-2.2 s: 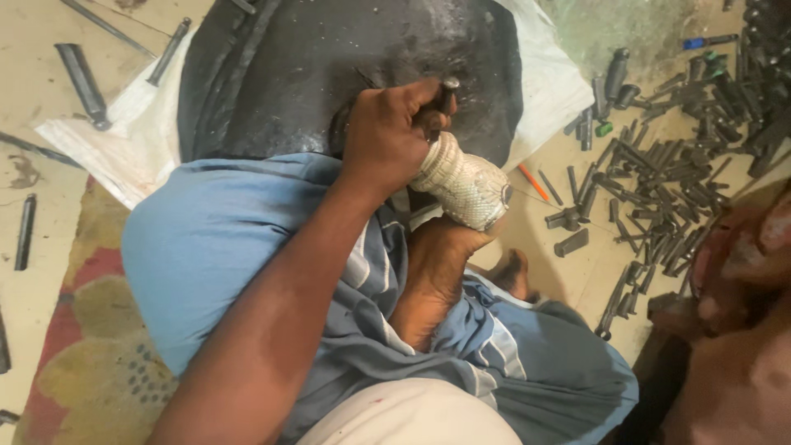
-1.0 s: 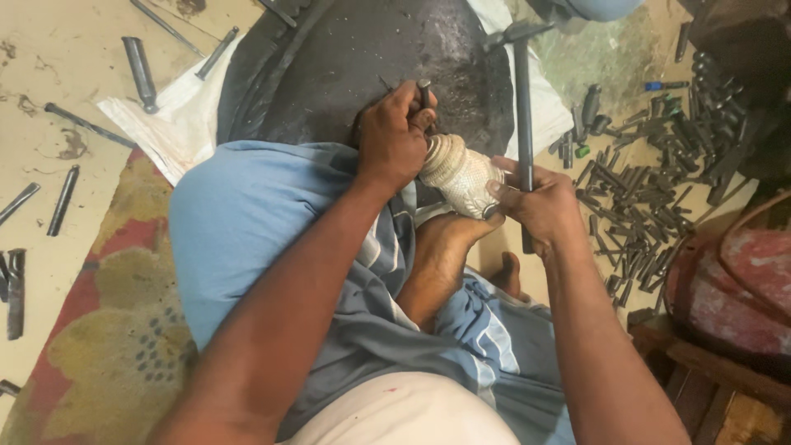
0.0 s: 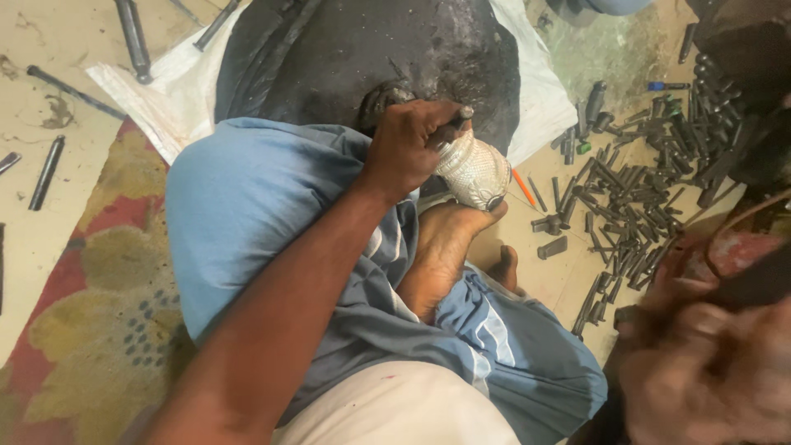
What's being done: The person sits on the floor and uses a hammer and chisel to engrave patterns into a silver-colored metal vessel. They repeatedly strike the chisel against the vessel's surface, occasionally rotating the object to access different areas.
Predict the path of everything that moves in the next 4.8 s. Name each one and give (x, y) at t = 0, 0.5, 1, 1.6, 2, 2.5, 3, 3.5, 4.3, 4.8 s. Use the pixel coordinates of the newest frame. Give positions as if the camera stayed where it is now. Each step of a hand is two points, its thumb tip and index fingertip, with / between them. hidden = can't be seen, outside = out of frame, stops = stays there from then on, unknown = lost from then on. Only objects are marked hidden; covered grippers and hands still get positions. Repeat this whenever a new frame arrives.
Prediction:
metal hammer: (760, 279) (746, 164) (528, 182) (625, 168) (607, 176) hidden hidden hidden hidden (627, 168)
small steel chisel: (452, 126) (454, 127) (453, 125) (455, 120) (452, 110) (459, 121) (454, 118) (453, 117) (455, 110) (420, 92)
left hand: (461, 129)/(463, 118) (467, 126)/(467, 115) (466, 127)/(467, 115) (469, 117)/(463, 112) (457, 110)/(456, 106) (465, 125)/(463, 115) (462, 126)/(459, 116) (449, 125)/(457, 116) (457, 117)/(459, 112) (430, 102)/(420, 97)
right hand: (683, 299)/(721, 245) (613, 287)/(621, 247) (550, 263)/(563, 217) (610, 280)/(630, 251) (598, 258)/(621, 218) (679, 288)/(723, 251) (673, 288)/(707, 257) (653, 277)/(683, 245) (670, 274)/(697, 256) (568, 211)/(569, 190)

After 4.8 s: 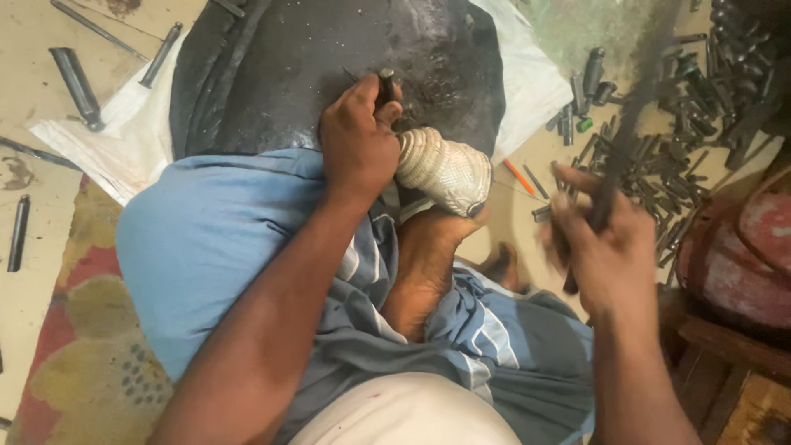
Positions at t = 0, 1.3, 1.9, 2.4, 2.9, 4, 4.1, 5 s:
metal hammer: (622, 148) (577, 154) (533, 181) (533, 176) (624, 164) (546, 174) (539, 175) (523, 116)
small steel chisel: (387, 91) (435, 117) (438, 127) (432, 124) (438, 118) (442, 117) (440, 113) (409, 92)
left hand: (399, 101)/(388, 97) (442, 122)/(440, 110) (447, 131)/(444, 118) (443, 131)/(445, 119) (438, 124)/(441, 114) (446, 122)/(441, 119) (448, 119)/(444, 108) (415, 109)/(410, 99)
right hand: (559, 202)/(560, 178) (574, 235)/(585, 200) (588, 261)/(602, 214) (568, 256)/(585, 211) (622, 268)/(643, 229) (570, 253)/(597, 223) (581, 262)/(599, 224) (491, 149)/(486, 131)

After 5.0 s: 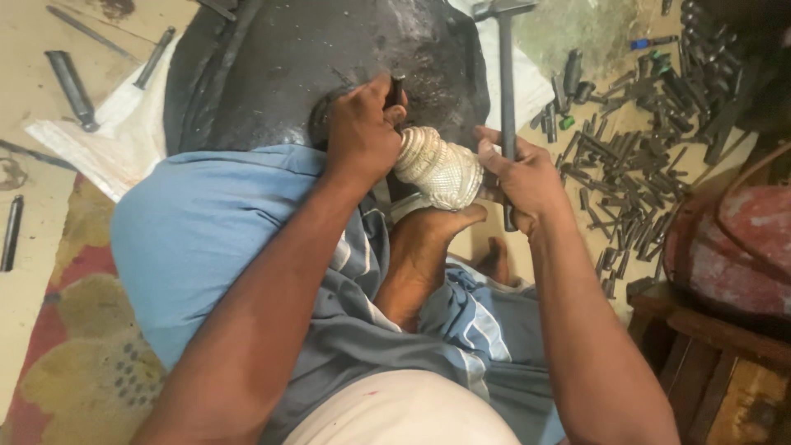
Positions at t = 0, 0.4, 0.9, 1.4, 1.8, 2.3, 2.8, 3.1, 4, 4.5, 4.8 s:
metal hammer: (508, 114) (518, 119) (569, 139) (699, 170) (632, 151) (728, 234) (746, 267) (498, 175) (501, 178) (647, 147) (589, 153)
small steel chisel: (397, 91) (403, 94) (410, 113) (413, 124) (412, 125) (411, 123) (413, 125) (411, 125) (410, 122) (413, 114) (417, 118)
left hand: (403, 108)/(398, 98) (413, 107)/(408, 100) (421, 117)/(421, 108) (421, 129)/(424, 117) (416, 130)/(423, 110) (419, 125)/(424, 105) (425, 127)/(427, 112) (422, 128)/(425, 111) (424, 123)/(422, 116) (417, 120)/(423, 112) (424, 120)/(423, 115)
right hand: (479, 146)/(474, 129) (485, 170)/(487, 155) (565, 196)/(557, 184) (631, 244)/(671, 186) (600, 266)/(635, 224) (635, 305)/(665, 272) (665, 302)/(721, 257) (553, 264)/(568, 225) (564, 266)/(562, 246) (633, 263)/(663, 221) (573, 247)/(583, 206)

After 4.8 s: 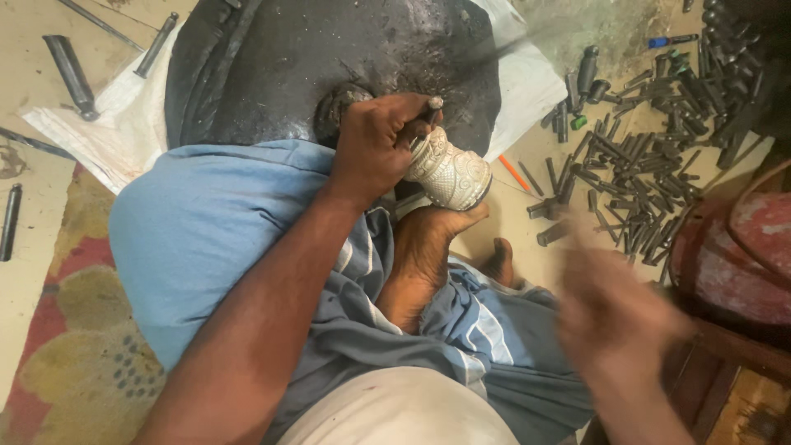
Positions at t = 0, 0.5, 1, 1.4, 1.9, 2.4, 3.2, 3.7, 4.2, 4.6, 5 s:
engraved silver vessel: (447, 169) (447, 169) (447, 169) (447, 169) (435, 156) (427, 148) (502, 400) (476, 400) (472, 410) (468, 408) (460, 394)
metal hammer: (606, 159) (520, 164) (546, 248) (485, 254) (480, 250) (476, 243) (511, 282) stops
small steel chisel: (426, 116) (422, 116) (381, 67) (352, 108) hidden hidden (373, 168) stops
left hand: (434, 117)/(433, 111) (424, 118)/(429, 107) (390, 82)/(381, 74) (357, 128)/(349, 93) (427, 109)/(355, 72) (409, 106)/(360, 86) (502, 420)/(505, 309) (480, 443)/(469, 326) outside/(473, 353) outside/(462, 347) (468, 421)/(462, 343)
right hand: (583, 255)/(597, 214) (578, 246)/(590, 205) (546, 279)/(548, 253) (496, 286)/(492, 262) (497, 271)/(491, 251) (484, 267)/(486, 242) (443, 411)/(462, 307) (431, 429)/(454, 313) (442, 443)/(459, 312) (427, 428)/(448, 321) (428, 415)/(427, 325)

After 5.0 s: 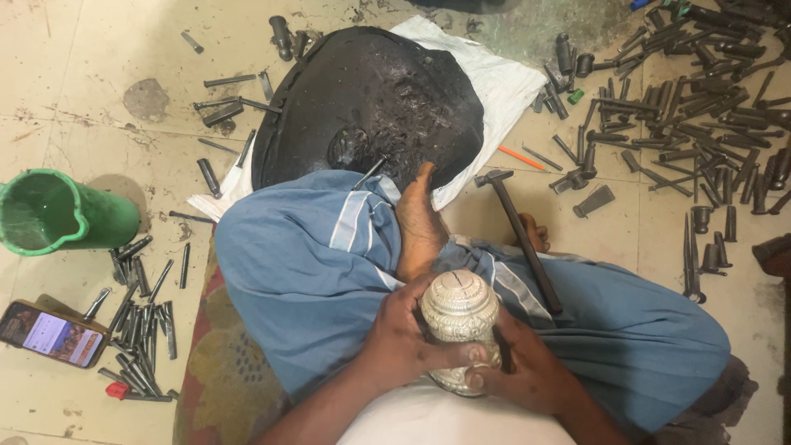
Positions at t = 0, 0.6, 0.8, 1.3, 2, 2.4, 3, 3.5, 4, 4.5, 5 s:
engraved silver vessel: (462, 329) (462, 330) (467, 333) (470, 348) (461, 335) (462, 338) (461, 339) (458, 332) (454, 322) (439, 294) (418, 274)
left hand: (480, 356)/(473, 296) (480, 364)/(469, 290) (481, 382)/(465, 291) (486, 403)/(466, 301) (479, 369)/(470, 301) (479, 373)/(469, 295) (478, 372)/(467, 300) (475, 354)/(467, 299) (395, 282)/(454, 286) (420, 273)/(450, 263) (383, 238)/(440, 250)
right hand: (469, 380)/(460, 303) (469, 385)/(459, 305) (474, 389)/(466, 299) (482, 412)/(478, 295) (469, 387)/(460, 309) (472, 390)/(464, 311) (468, 395)/(461, 317) (470, 381)/(463, 310) (517, 332)/(474, 303) (542, 294)/(487, 263) (515, 285)/(489, 244)

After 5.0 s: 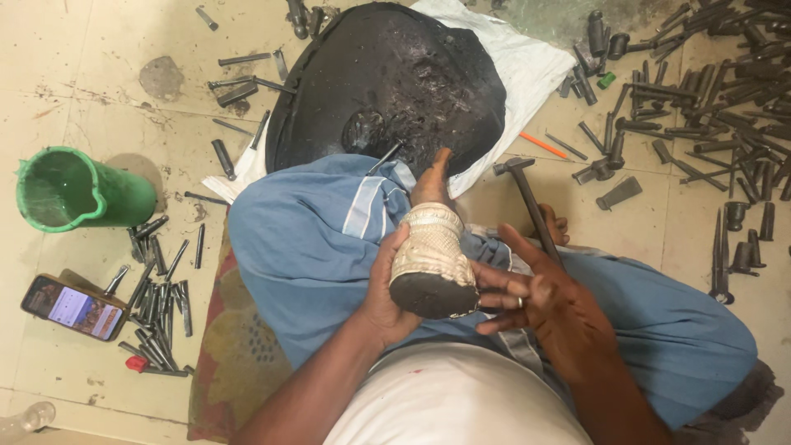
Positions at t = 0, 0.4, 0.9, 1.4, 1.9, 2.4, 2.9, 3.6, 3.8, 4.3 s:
engraved silver vessel: (434, 261) (426, 259) (453, 269) (459, 282) (469, 285) (476, 291) (458, 280) (471, 275) (474, 277) (482, 277)
left hand: (398, 223)/(457, 237) (389, 231)/(468, 221) (470, 288)/(452, 213) (480, 316)/(458, 229) (489, 322)/(466, 236) (504, 317)/(463, 234) (448, 279)/(459, 226) (400, 219)/(471, 227) (404, 220)/(475, 230) (417, 224)/(481, 228)
right hand: (535, 276)/(508, 232) (509, 316)/(510, 243) (477, 337)/(482, 252) (481, 347)/(486, 265) (482, 346)/(479, 275) (489, 350)/(476, 296) (476, 336)/(486, 268) (495, 317)/(491, 267) (497, 316)/(492, 267) (510, 309)/(496, 266)

